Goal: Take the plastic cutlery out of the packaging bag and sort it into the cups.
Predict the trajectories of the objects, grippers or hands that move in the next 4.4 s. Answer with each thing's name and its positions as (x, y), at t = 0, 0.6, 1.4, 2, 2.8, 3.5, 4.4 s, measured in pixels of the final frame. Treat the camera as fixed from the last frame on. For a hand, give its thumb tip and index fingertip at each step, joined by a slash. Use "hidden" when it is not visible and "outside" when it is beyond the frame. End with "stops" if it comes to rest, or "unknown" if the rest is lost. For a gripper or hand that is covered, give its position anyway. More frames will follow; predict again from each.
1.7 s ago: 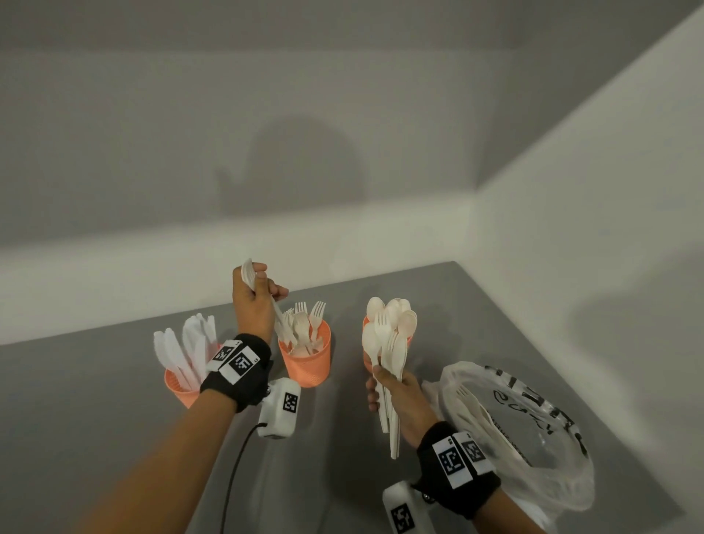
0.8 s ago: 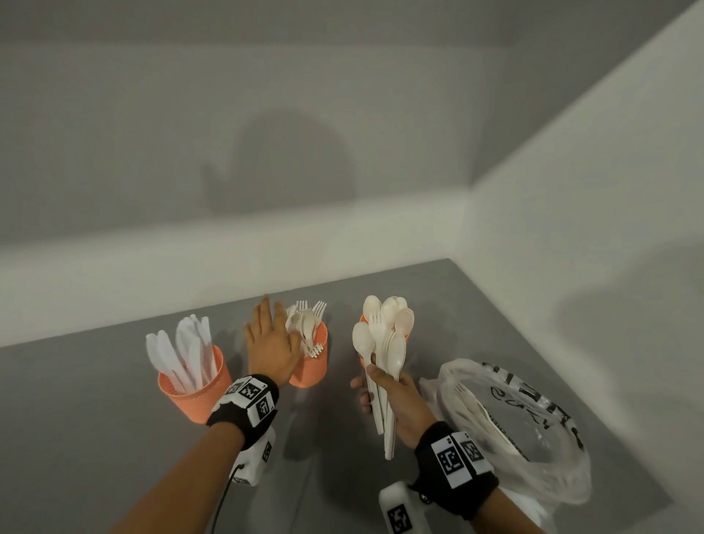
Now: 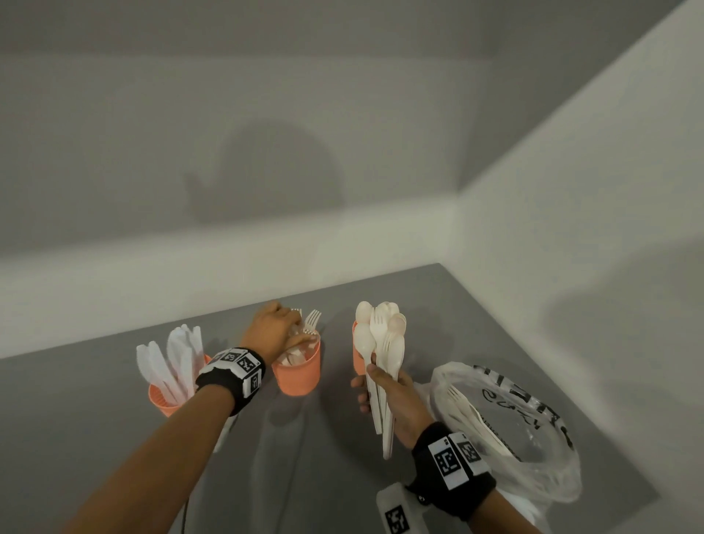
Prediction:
bunch of mixed white cutlery: (381, 380) (377, 375) (380, 393) (387, 405) (382, 416) (392, 393) (371, 389)
small bunch of white forks: hidden hidden (321, 319) (297, 338) (310, 337) (296, 329) hidden
left hand: (319, 337)/(298, 331) (353, 315)/(347, 330) (346, 312)/(348, 317) (294, 299)/(306, 318) (314, 305)/(318, 317) (298, 320)/(304, 308) (351, 337)/(350, 356)
right hand: (367, 366)/(359, 360) (362, 367)/(356, 364) (358, 384)/(354, 379) (366, 389)/(363, 398) (357, 401)/(347, 400) (369, 366)/(372, 383) (351, 370)/(343, 366)

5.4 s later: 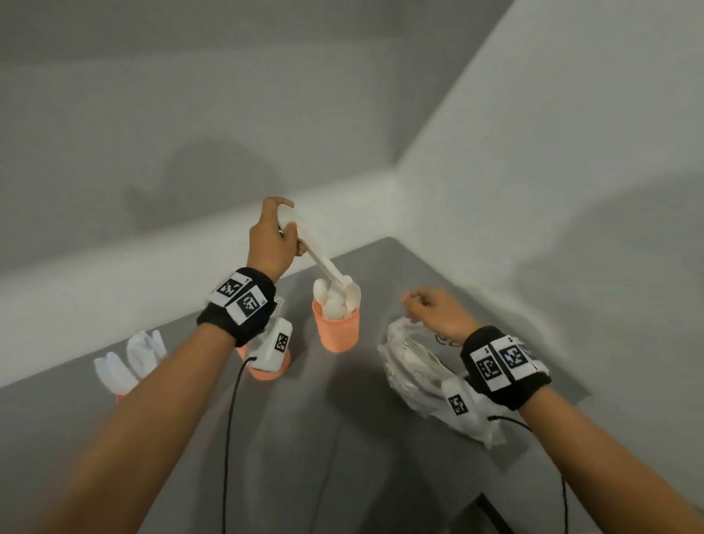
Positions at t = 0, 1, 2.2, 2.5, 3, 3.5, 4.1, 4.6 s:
bunch of mixed white cutlery: hidden hidden (414, 287) (333, 314) (262, 383) (251, 399) stops
small bunch of white knives: hidden hidden hidden hidden hidden (171, 349) (165, 351) (157, 352)
left hand: (287, 224)/(291, 207) (371, 284)/(346, 260) (347, 323)/(357, 329) (296, 340)/(339, 343) (240, 343)/(235, 330) (118, 311)/(137, 315) (191, 335)/(196, 349) (129, 319)/(152, 331)
right hand: (400, 299)/(400, 308) (419, 380)/(423, 363) (390, 284)/(393, 273) (308, 316)/(314, 312) (237, 394)/(238, 391) (225, 387)/(221, 400) (227, 408)/(206, 395) (230, 407)/(205, 401)

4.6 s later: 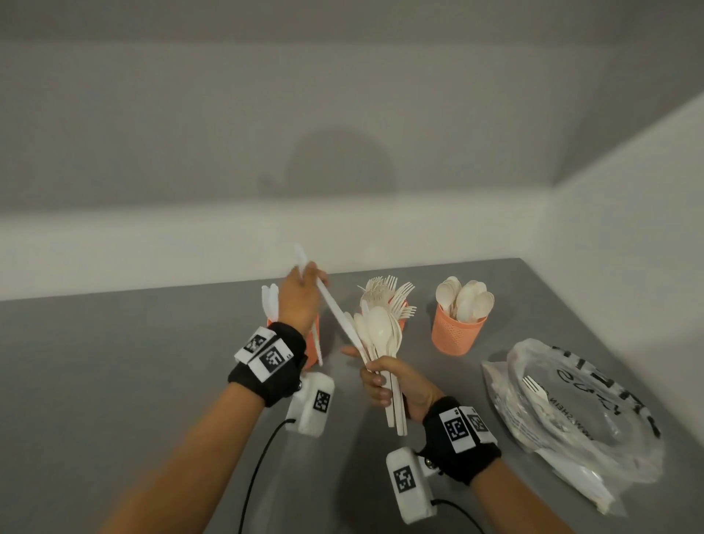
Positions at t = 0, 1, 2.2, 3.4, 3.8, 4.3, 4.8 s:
bunch of mixed white cutlery: (387, 366) (381, 362) (391, 357) (413, 363) (429, 369) (430, 373) (461, 369)
small bunch of white knives: (323, 295) (329, 331) (301, 301) hidden hidden hidden hidden
small bunch of white forks: hidden hidden hidden hidden (375, 342) (389, 339) (377, 270)
left hand: (310, 261)/(325, 277) (346, 293)/(346, 312) (312, 281)/(313, 275) (401, 330)/(399, 336) (375, 310)/(375, 318) (387, 323)/(400, 333) (377, 258)/(383, 252)
right hand: (366, 363)/(342, 350) (362, 343)/(349, 351) (369, 336)/(368, 346) (395, 345)/(389, 350) (413, 351)/(412, 357) (418, 348)/(409, 359) (452, 341)/(443, 350)

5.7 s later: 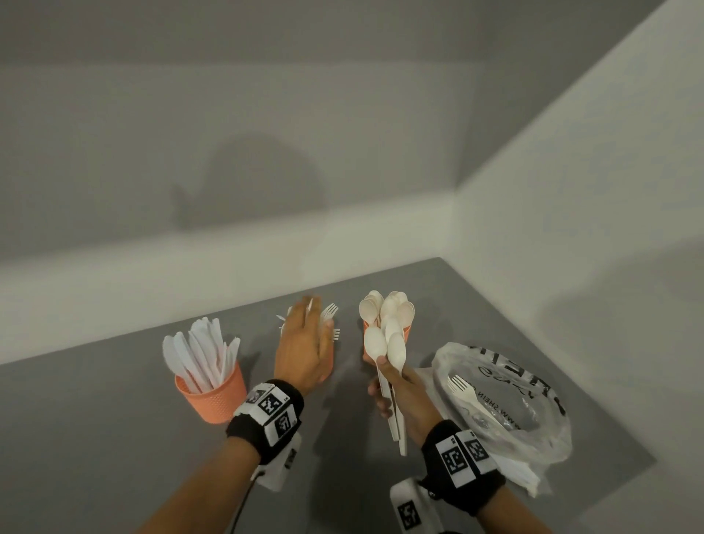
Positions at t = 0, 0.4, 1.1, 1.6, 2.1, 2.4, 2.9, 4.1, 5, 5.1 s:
translucent printed plastic bag: (502, 410) (502, 410) (502, 410) (502, 410) (502, 410) (502, 410) (502, 410) (502, 410) (490, 414) (486, 413)
bunch of mixed white cutlery: (392, 385) (381, 380) (403, 411) (400, 412) (372, 399) (380, 378) (407, 293) hidden hidden hidden
left hand: (328, 318)/(321, 302) (365, 350)/(370, 355) (327, 340)/(334, 350) (358, 343)/(365, 359) (399, 365)/(394, 369) (370, 333)/(380, 345) (390, 262)/(392, 253) (463, 333)/(451, 321) (438, 369)/(443, 348) (441, 374)/(447, 349)
right hand: (378, 356)/(364, 364) (365, 369)/(356, 377) (376, 384)/(357, 401) (372, 387)/(357, 411) (374, 380)/(361, 379) (383, 377)/(381, 360) (435, 330)/(426, 329) (476, 414)/(479, 407) (471, 417)/(466, 404) (469, 417)/(464, 404)

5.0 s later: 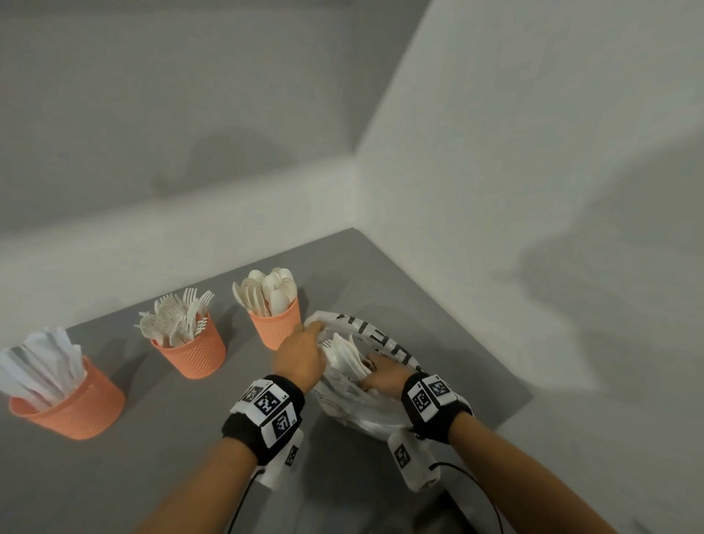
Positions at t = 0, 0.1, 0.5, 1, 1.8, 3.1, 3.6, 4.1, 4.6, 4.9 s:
translucent printed plastic bag: (365, 380) (363, 380) (362, 381) (354, 377) (387, 366) stops
bunch of mixed white cutlery: (350, 360) (350, 360) (358, 354) (374, 311) (227, 320) (160, 365) (171, 371) (165, 367) (171, 362) (155, 364)
small bunch of white knives: hidden hidden hidden hidden hidden (134, 385) (89, 388) (104, 384) outside outside
left hand: (314, 343)/(324, 320) (318, 347)/(328, 321) (316, 342)/(324, 320) (302, 321)/(313, 315) (203, 328)/(215, 332) (128, 342)/(142, 348) (99, 336)/(104, 339) (108, 337)/(110, 342) outside outside
right hand: (355, 385)/(357, 372) (354, 385)/(354, 372) (353, 379)/(353, 376) (351, 306)/(352, 310) (204, 335)/(204, 330) (131, 370)/(131, 382) (145, 379)/(148, 379) (141, 369)/(137, 379) (148, 366)/(154, 379) (142, 348)/(132, 369)

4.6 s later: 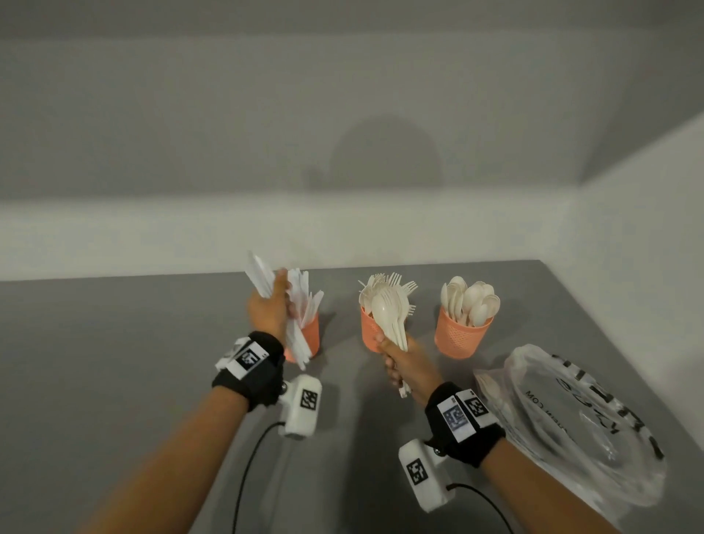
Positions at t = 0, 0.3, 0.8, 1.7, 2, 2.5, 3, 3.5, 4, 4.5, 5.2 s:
bunch of mixed white cutlery: (394, 336) (384, 332) (381, 336) (427, 351) (458, 357) (487, 358) (465, 339) (501, 351) (486, 348) (488, 352) (496, 341)
small bunch of white knives: (278, 308) (242, 238) (293, 297) hidden hidden hidden hidden hidden hidden hidden hidden
small bunch of white forks: hidden hidden hidden hidden hidden (422, 288) (440, 332) (444, 341) (452, 337) (453, 335) (451, 342)
left hand: (282, 267)/(289, 289) (253, 202)/(257, 232) (303, 283)/(303, 283) (408, 313)/(406, 308) (425, 293)/(427, 297) (410, 266)/(418, 270) (477, 311)/(474, 312) (466, 307)/(470, 325) (479, 308)/(478, 303) (461, 301)/(478, 321) (480, 310)/(480, 326)
right hand: (376, 332)/(378, 344) (378, 315)/(366, 329) (375, 321)/(364, 337) (414, 340)/(406, 348) (450, 345)/(435, 358) (461, 345)/(468, 363) (446, 344)/(449, 355) (492, 331)/(478, 346) (480, 330)/(467, 345) (481, 328)/(464, 344) (484, 331)/(475, 340)

